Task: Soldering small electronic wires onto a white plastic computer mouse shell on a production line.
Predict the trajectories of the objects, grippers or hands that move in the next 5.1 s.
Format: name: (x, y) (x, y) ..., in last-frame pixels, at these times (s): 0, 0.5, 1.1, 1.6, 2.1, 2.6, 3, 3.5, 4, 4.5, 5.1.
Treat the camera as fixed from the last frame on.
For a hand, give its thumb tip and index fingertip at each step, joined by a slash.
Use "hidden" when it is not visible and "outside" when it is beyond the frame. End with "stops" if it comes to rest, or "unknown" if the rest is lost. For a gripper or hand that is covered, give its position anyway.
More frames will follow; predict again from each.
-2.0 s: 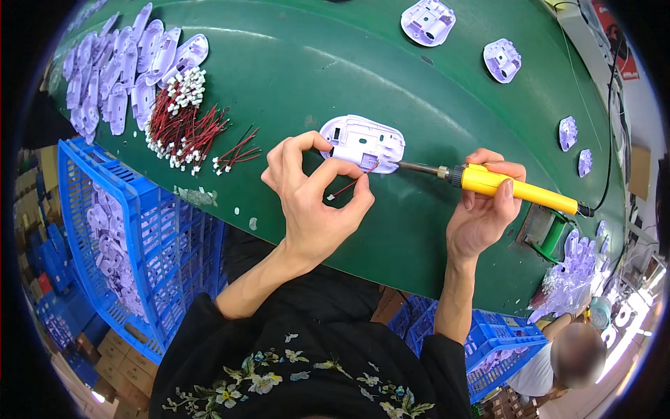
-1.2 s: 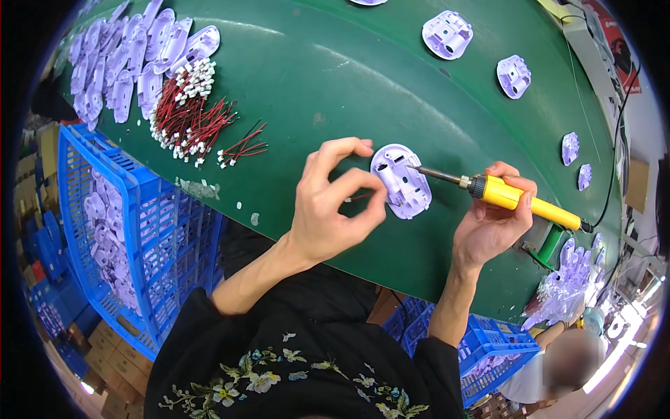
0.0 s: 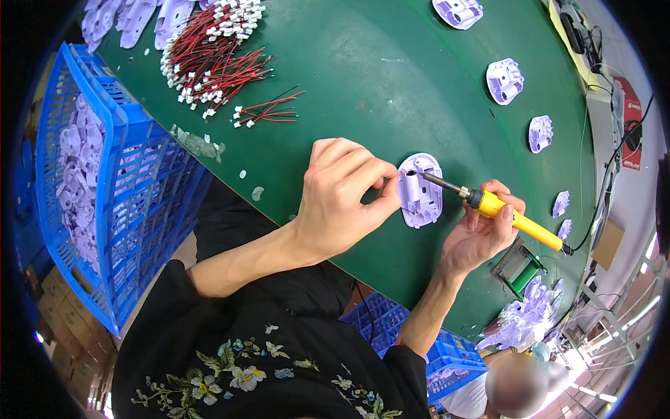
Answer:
yellow soldering iron: (496, 207) (496, 210) (496, 211) (503, 216) (514, 228) (522, 233) (520, 228) (515, 234) (506, 217) stops
pale lavender mouse shell: (421, 190) (421, 190) (420, 189) (419, 189) (387, 190) hidden hidden hidden hidden hidden hidden
pale lavender mouse shell: (505, 81) (505, 81) (505, 81) (505, 81) (505, 81) (505, 81) (527, 103) (423, 141) (406, 139) stops
red and black wire with white connector: (404, 175) (404, 175) (402, 173) (401, 172) (359, 205) hidden hidden hidden hidden hidden hidden
left hand: (385, 179)/(388, 180) (386, 178)/(388, 180) (385, 177)/(388, 178) (382, 176)/(387, 173) (331, 201)/(339, 194) (65, 95)/(56, 92) (517, 117)/(511, 93) (389, 149)/(410, 133) (254, 111)/(247, 96) (282, 83)/(281, 82) (274, 72)/(271, 76)
right hand: (512, 207)/(500, 196) (504, 208)/(504, 196) (508, 212)/(507, 197) (516, 219)/(512, 202) (527, 233)/(524, 217) (522, 234)/(520, 216) (503, 217)/(506, 206) (531, 234)/(516, 217) (526, 219)/(512, 201) stops

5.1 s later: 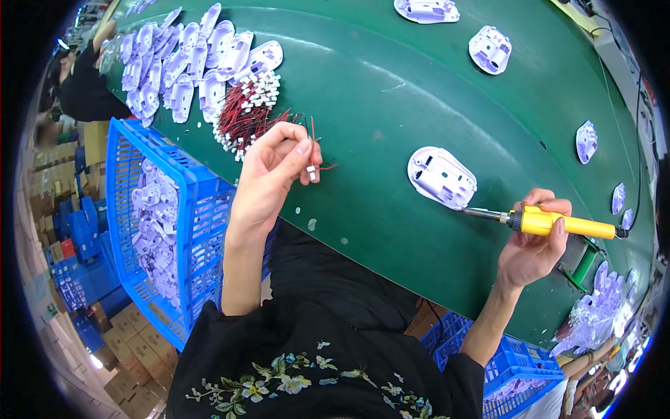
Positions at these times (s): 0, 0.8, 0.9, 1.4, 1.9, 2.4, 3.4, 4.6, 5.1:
yellow soldering iron: (542, 222) (534, 217) (533, 220) (533, 217) (534, 213) (539, 211) (535, 202) (533, 194) (531, 190)
pale lavender mouse shell: (442, 178) (442, 178) (442, 178) (442, 178) (442, 178) (442, 178) (442, 178) (424, 158) (420, 156)
red and black wire with white connector: (313, 136) (362, 183) (369, 181) (354, 176) (364, 202) (406, 190) (421, 187) stops
red and black wire with white connector: (326, 169) (366, 191) (364, 189) (380, 232) (393, 270) stops
left hand: (310, 142)/(309, 145) (355, 194)/(356, 173) (353, 190)/(353, 172) (337, 190)/(342, 168) (330, 211)/(351, 197) (398, 192)/(402, 185) (408, 191)/(408, 182) (405, 192)/(406, 180) (402, 190)/(403, 180)
right hand: (562, 220)/(544, 206) (553, 217)/(537, 200) (553, 217)/(537, 200) (550, 215)/(535, 199) (551, 211)/(535, 195) (555, 213)/(544, 192) (551, 201)/(539, 184) (551, 190)/(536, 177) (550, 188)/(533, 175)

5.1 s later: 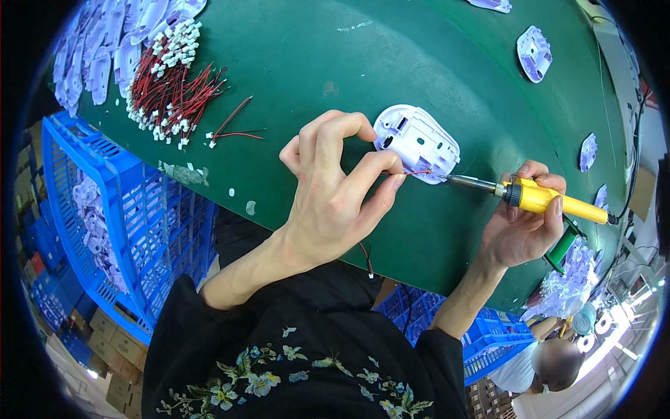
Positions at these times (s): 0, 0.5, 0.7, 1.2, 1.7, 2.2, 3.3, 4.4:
yellow soldering iron: (538, 197) (537, 195) (537, 195) (536, 194) (535, 192) (529, 186) (520, 185) (518, 181)
pale lavender mouse shell: (417, 144) (414, 141) (414, 141) (412, 140) (409, 138) (407, 138) (402, 134) (398, 130)
red and black wire with white connector: (408, 173) (406, 174) (405, 174) (402, 171) (400, 169) (398, 168) (390, 163) (386, 159)
left hand: (385, 180)/(388, 170) (384, 180)/(386, 170) (384, 181)/(385, 170) (381, 177)/(382, 167) (379, 176)/(380, 165) (377, 174)/(379, 163) (374, 168)/(372, 159) (365, 165)/(365, 154)

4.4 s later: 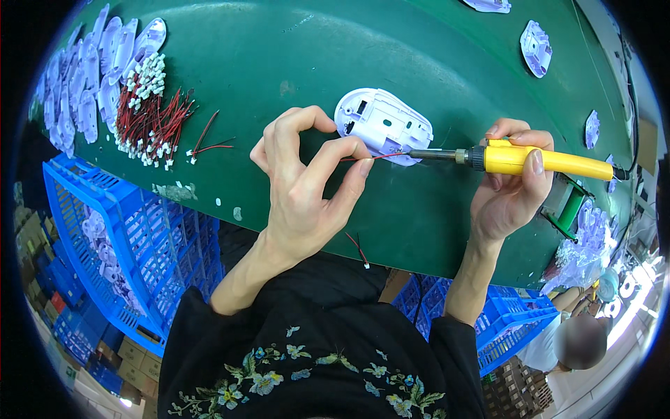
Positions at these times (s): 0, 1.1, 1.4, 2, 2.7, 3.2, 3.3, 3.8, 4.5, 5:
yellow soldering iron: (513, 159) (523, 149) (508, 128) (475, 104) (467, 108) (463, 109) (474, 114) (507, 128) (538, 162) (514, 159)
pale lavender mouse shell: (384, 125) (377, 122) (360, 116) (348, 116) (338, 116) (334, 117) (334, 116) (334, 115) hidden hidden
red and black wire with white connector: (375, 157) (353, 150) (321, 140) (308, 108) (298, 109) (290, 114) (290, 114) (285, 112) hidden hidden
left hand: (356, 166)/(353, 155) (351, 156)/(345, 145) (326, 142)/(314, 136) (311, 110)/(299, 105) (305, 110)/(293, 107) (300, 111)/(289, 110) (299, 111)/(288, 111) (294, 111)/(284, 110) unknown
right hand: (531, 153)/(516, 134) (556, 150)/(527, 127) (543, 130)/(510, 109) (480, 96)/(482, 91) (451, 102)/(472, 91) (456, 103)/(466, 94) (463, 111)/(480, 95) (506, 124)/(513, 111) (515, 155)/(527, 134) (492, 162)/(503, 134)

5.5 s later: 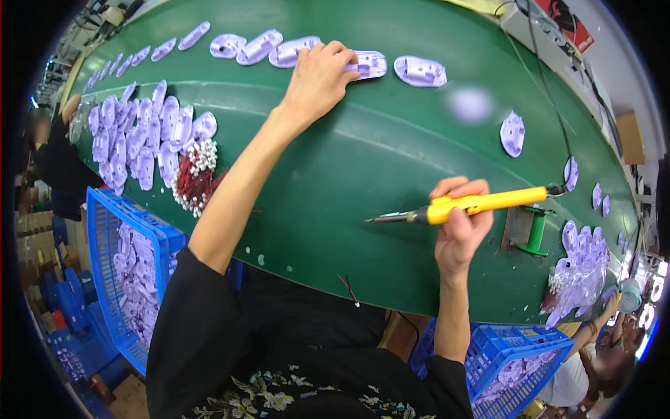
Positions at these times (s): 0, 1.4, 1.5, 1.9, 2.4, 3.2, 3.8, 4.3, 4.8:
yellow soldering iron: (467, 206) (461, 203) (461, 203) (458, 203) (457, 204) (453, 196) (440, 194) (438, 199) (438, 201)
pale lavender mouse shell: (359, 65) (351, 196) stops
red and black wire with white connector: (350, 290) (313, 237) (320, 242) (316, 241) (303, 229) (346, 222) stops
left hand: (352, 73)/(351, 62) (312, 241)/(315, 217) (315, 246)/(322, 222) (309, 243)/(314, 215) (291, 234)/(299, 224) (338, 228)/(336, 223) (343, 226)/(339, 219) stops
right hand: (449, 209)/(456, 192) (485, 194)/(464, 186) unknown

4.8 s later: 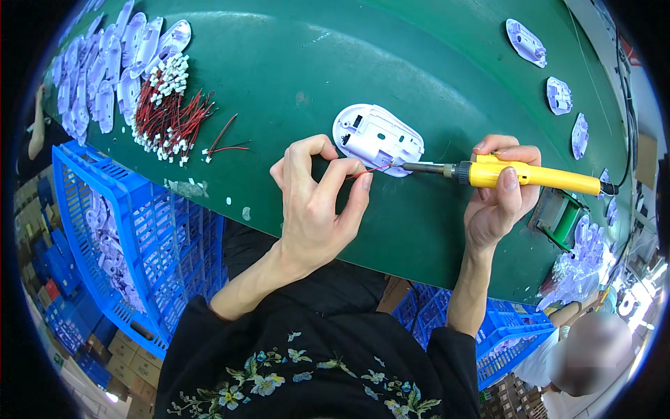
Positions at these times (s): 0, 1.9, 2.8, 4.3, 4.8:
yellow soldering iron: (500, 174) (467, 115) (461, 125) (547, 190) (546, 190)
pale lavender mouse shell: (378, 138) (347, 136) (341, 139) (147, 220) hidden
red and black wire with white connector: (371, 171) (323, 124) (316, 127) hidden hidden
left hand: (361, 181)/(356, 168) (319, 130)/(313, 134) (315, 135)/(309, 139) (124, 245)/(114, 245) (245, 31)/outside
right hand: (501, 169)/(503, 152) (480, 102)/(466, 103) (455, 113)/(470, 104) (572, 195)/(550, 172) (565, 187)/(542, 171)

